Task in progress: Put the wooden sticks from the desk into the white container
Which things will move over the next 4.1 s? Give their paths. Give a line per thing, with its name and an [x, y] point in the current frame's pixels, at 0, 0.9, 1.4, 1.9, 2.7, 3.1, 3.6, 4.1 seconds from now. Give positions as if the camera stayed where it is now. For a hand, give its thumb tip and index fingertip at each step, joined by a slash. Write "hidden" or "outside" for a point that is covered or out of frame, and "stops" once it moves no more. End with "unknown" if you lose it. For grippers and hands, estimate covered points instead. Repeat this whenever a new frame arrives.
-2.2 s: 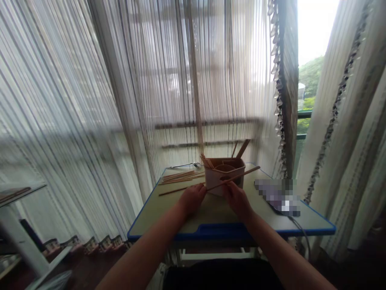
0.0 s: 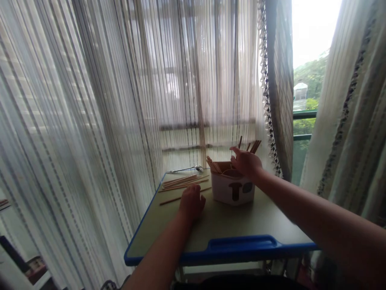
dark wooden chopstick: [186, 196] [186, 198] [187, 190] [203, 200] [247, 175] [266, 129] [244, 139] [244, 144]
left hand: [202, 196]/[201, 191] [194, 195]/[192, 195] [189, 188]/[190, 187] [207, 199]/[207, 200] [189, 185]/[183, 179] [192, 187]/[190, 189] [193, 185]/[191, 191] [194, 189]/[190, 193]
right hand: [233, 157]/[234, 152] [239, 165]/[237, 163] [226, 208]/[229, 216] [227, 211]/[220, 202] [247, 194]/[242, 197] [243, 153]/[242, 156] [238, 157]/[241, 161] [233, 160]/[239, 161]

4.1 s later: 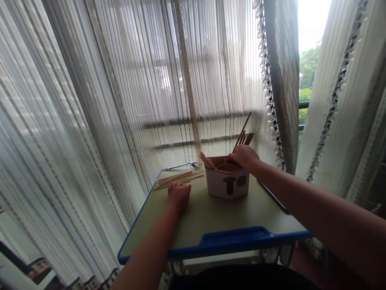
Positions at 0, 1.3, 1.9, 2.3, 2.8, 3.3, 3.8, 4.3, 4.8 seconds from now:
dark wooden chopstick: [241, 137] [241, 148] hidden hidden hidden hidden hidden hidden hidden
thin light wooden skewer: hidden [189, 197] [214, 198] [228, 191] [221, 175] [223, 150] [210, 164] hidden hidden
left hand: [190, 186]/[187, 191] [198, 194]/[198, 196] [210, 203]/[206, 200] [205, 197]/[202, 198] [201, 194]/[197, 183] [192, 189]/[188, 190] [184, 189]/[181, 188] [177, 189]/[173, 187] [180, 188]/[173, 186]
right hand: [230, 154]/[236, 155] [237, 200]/[235, 196] [233, 201]/[229, 200] [255, 190]/[254, 185] [223, 173]/[220, 178] [218, 150]/[224, 156] [215, 155]/[214, 152] [214, 198]/[210, 193] [209, 210]/[211, 212]

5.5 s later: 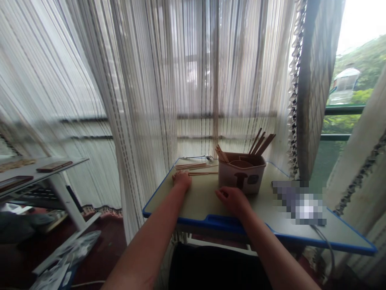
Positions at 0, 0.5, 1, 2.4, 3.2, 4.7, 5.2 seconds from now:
thin light wooden skewer: [193, 175] [195, 176] [208, 186] [266, 138] [224, 155] hidden hidden
left hand: [190, 176]/[188, 174] [195, 175]/[195, 178] [200, 183]/[197, 189] [197, 173]/[194, 179] [194, 176]/[192, 177] [191, 172]/[191, 179] [191, 176]/[190, 181]
right hand: [218, 191]/[220, 197] [217, 191]/[220, 199] [217, 188]/[217, 189] [282, 132]/[274, 137] [220, 147]/[224, 154] [226, 188]/[224, 183] [224, 191]/[222, 180]

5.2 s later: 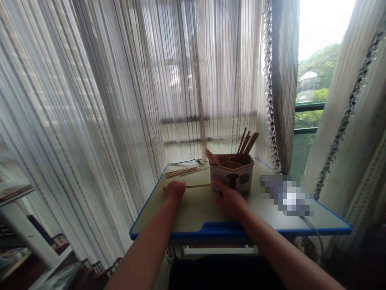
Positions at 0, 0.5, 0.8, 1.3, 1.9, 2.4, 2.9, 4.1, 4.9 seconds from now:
brown wooden chopstick: [192, 186] [195, 191] [226, 186] [239, 132] [255, 152] [264, 141] [250, 132] [236, 148] hidden
left hand: [182, 183]/[182, 189] [193, 184]/[191, 189] [192, 178]/[187, 168] [196, 181]/[190, 187] [194, 180]/[188, 187] [193, 179]/[188, 188] [193, 179]/[187, 188] [192, 177]/[187, 187] [191, 180]/[179, 175]
right hand: [217, 195]/[214, 184] [212, 199]/[213, 201] [247, 203]/[249, 210] [266, 152]/[255, 140] [273, 156]/[262, 147] [277, 130]/[269, 131] [251, 123]/[249, 128] [228, 146]/[229, 154] [204, 196]/[204, 196]

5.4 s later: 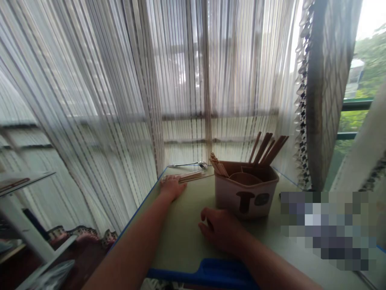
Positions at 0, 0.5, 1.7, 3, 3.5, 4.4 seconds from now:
thin light wooden skewer: hidden hidden [190, 191] [190, 202] [192, 199] [194, 199]
left hand: [186, 183]/[180, 176] [185, 184]/[179, 182] [189, 191]/[188, 190] [169, 200]/[170, 206] [172, 196]/[175, 200] unknown
right hand: [201, 225]/[202, 222] [204, 218]/[205, 219] [204, 216]/[207, 219] [210, 210]/[206, 193] [214, 208]/[207, 202] [219, 208]/[214, 203]

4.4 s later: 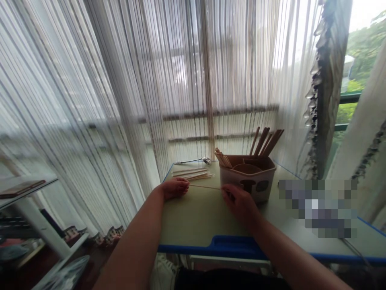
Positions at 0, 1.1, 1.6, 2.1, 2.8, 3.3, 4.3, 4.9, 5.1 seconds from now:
thin light wooden skewer: [204, 187] [205, 182] [218, 189] [249, 143] [233, 162] [229, 163] hidden hidden hidden
right hand: [226, 192]/[222, 189] [220, 199]/[218, 198] [229, 201]/[225, 201] [238, 157]/[239, 162] [229, 157]/[233, 165] [234, 159]/[230, 160] [229, 214]/[228, 214] [227, 210]/[228, 213] [226, 209]/[228, 214]

